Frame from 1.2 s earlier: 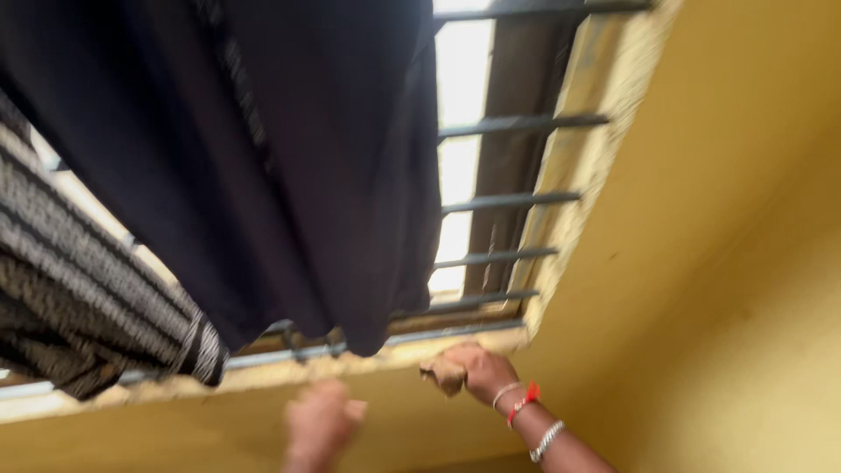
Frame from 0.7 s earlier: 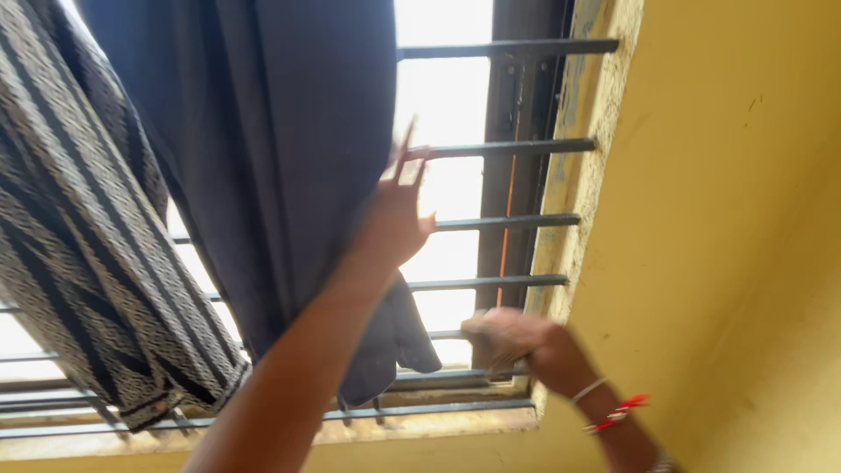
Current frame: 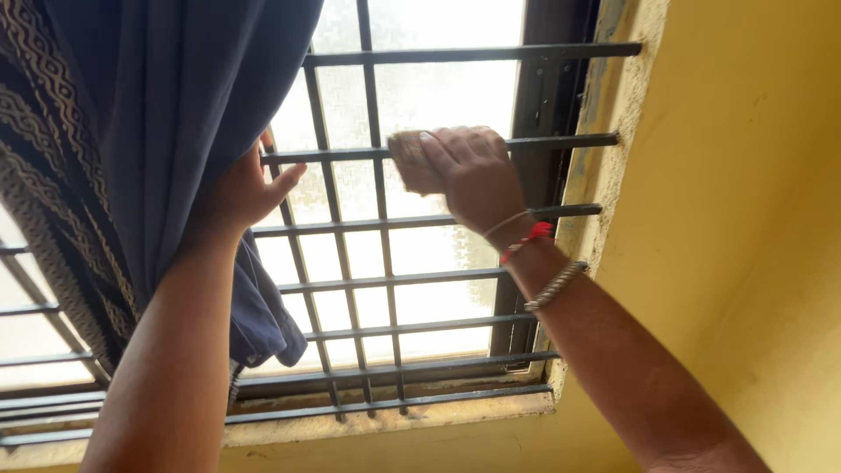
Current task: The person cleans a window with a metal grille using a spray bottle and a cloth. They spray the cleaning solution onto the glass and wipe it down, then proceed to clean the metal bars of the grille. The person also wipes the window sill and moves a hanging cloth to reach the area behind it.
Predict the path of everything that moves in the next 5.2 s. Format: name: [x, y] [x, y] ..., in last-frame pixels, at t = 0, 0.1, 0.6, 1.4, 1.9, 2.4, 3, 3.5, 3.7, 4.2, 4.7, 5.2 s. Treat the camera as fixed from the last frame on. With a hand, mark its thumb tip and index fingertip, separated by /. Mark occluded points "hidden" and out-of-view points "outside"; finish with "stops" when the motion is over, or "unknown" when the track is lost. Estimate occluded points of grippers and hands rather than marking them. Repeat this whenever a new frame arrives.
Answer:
brown cleaning cloth: [420, 160] [482, 153] [385, 148] [527, 146] outside outside outside outside outside [572, 72] [503, 220] [464, 280]
navy blue garment: [191, 131] [204, 128] [209, 104] [231, 52] [256, 100] [382, 71] [276, 55] [228, 42] [225, 60] [240, 108] [296, 150] [303, 195]
left hand: [302, 168]/[264, 126] [305, 168]/[270, 143] [311, 169]/[272, 141] [312, 174]/[276, 138] [395, 135]/[335, 64] [571, 54]/[562, 10] outside [385, 22]/outside [376, 31]/outside [378, 90]/[385, 10] [391, 215]/[402, 154] [363, 287]/[378, 239]
right hand: [446, 160]/[439, 141] [489, 147]/[489, 132] [407, 153]/[398, 129] [539, 151]/[531, 124] outside outside outside outside outside [571, 88]/[575, 41] [506, 226]/[504, 195] [477, 283]/[463, 262]

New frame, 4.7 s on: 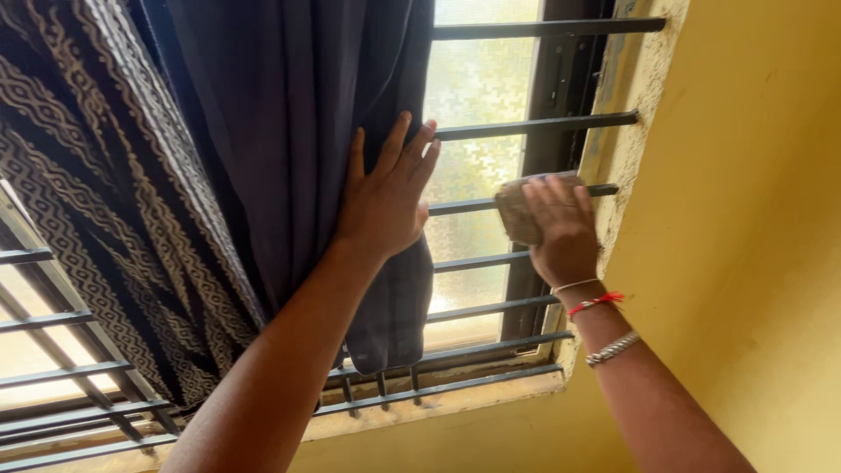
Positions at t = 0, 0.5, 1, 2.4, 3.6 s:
brown cleaning cloth: [526, 208] [485, 268] [451, 386] outside outside
navy blue garment: [315, 145] [321, 191] [393, 226] hidden hidden
left hand: [421, 207]/[435, 146] [393, 280]/[408, 232] [284, 423]/[278, 395] outside outside
right hand: [528, 214]/[528, 184] [496, 271]/[484, 251] [450, 395]/[448, 380] outside outside

